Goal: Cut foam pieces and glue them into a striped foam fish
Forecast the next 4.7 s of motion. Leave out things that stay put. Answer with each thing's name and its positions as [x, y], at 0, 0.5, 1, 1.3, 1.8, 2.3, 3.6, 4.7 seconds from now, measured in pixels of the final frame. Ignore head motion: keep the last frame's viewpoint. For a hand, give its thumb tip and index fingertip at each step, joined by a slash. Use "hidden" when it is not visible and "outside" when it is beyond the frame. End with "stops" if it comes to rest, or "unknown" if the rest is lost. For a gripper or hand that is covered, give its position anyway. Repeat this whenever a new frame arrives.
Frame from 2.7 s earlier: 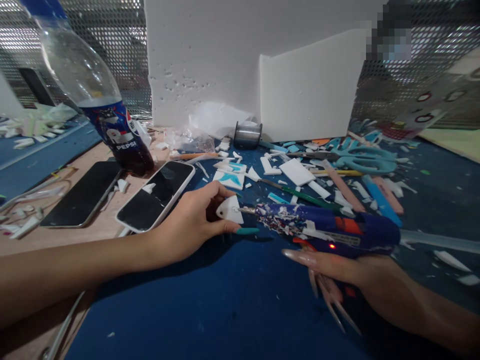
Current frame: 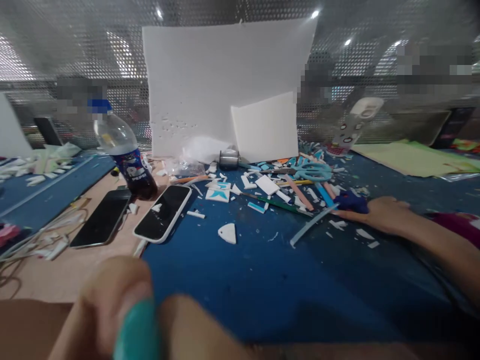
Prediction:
blue hot glue gun: hidden [351, 203] [355, 208] [359, 212] stops

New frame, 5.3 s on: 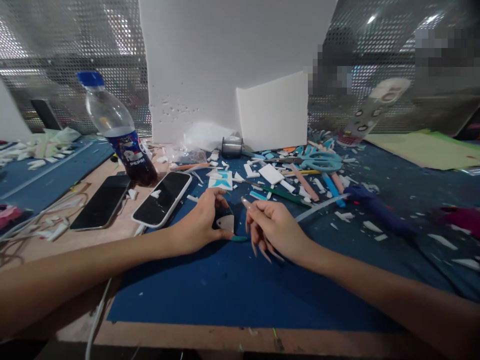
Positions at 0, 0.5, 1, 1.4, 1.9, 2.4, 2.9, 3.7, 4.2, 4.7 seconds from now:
white foam fish head: [227, 223] [228, 228] [228, 229] [227, 230] [229, 233] [229, 233] stops
left hand: [233, 235]/[226, 198] [225, 210]/[221, 218] [228, 211]/[222, 224] [231, 246]/[227, 213] [237, 246]/[229, 213] [233, 305]/[223, 265] [229, 291]/[216, 263] [236, 296]/[218, 264] [238, 296]/[219, 264] [243, 297]/[220, 267]
right hand: [242, 202]/[250, 223] [242, 204]/[248, 228] [235, 212]/[240, 224] [236, 213]/[246, 227] [235, 222]/[248, 236] [235, 227]/[245, 239] stops

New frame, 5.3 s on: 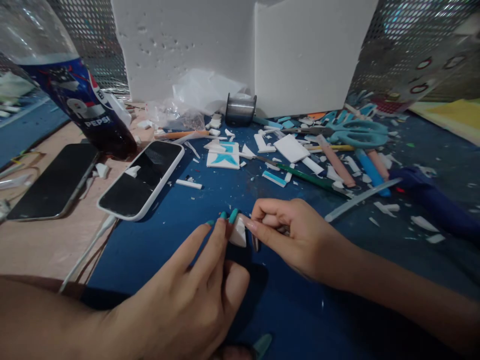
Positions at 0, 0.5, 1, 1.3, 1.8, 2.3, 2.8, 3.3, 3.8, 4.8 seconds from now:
left hand: [260, 334]/[224, 279] [257, 343]/[228, 276] [254, 340]/[228, 272] [252, 338]/[229, 271] [256, 336]/[228, 273] [248, 318]/[228, 268] [246, 306]/[229, 269] [248, 317]/[231, 273] [246, 311]/[234, 266] [244, 303]/[230, 266]
right hand: [245, 223]/[260, 238] [246, 225]/[262, 238] [251, 222]/[268, 236] [254, 226]/[268, 238] stops

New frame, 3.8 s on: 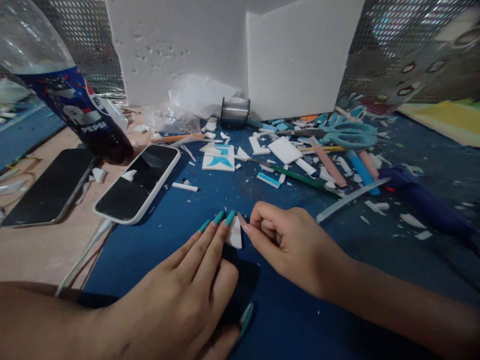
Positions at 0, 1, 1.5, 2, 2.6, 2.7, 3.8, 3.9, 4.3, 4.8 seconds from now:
left hand: [241, 311]/[229, 267] [238, 303]/[225, 267] [238, 295]/[223, 265] [218, 268]/[223, 260] [219, 278]/[222, 263] [224, 280]/[223, 262] [216, 269]/[221, 264] [217, 269]/[222, 264] [217, 273]/[222, 265] [221, 274]/[222, 264]

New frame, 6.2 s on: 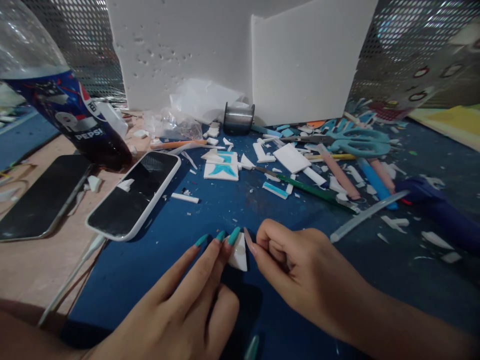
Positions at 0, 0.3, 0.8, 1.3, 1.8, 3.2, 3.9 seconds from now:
left hand: [220, 312]/[223, 289] [221, 312]/[224, 289] [221, 310]/[224, 289] [218, 301]/[224, 288] [236, 329]/[223, 290] [245, 341]/[224, 288] [236, 334]/[223, 286]

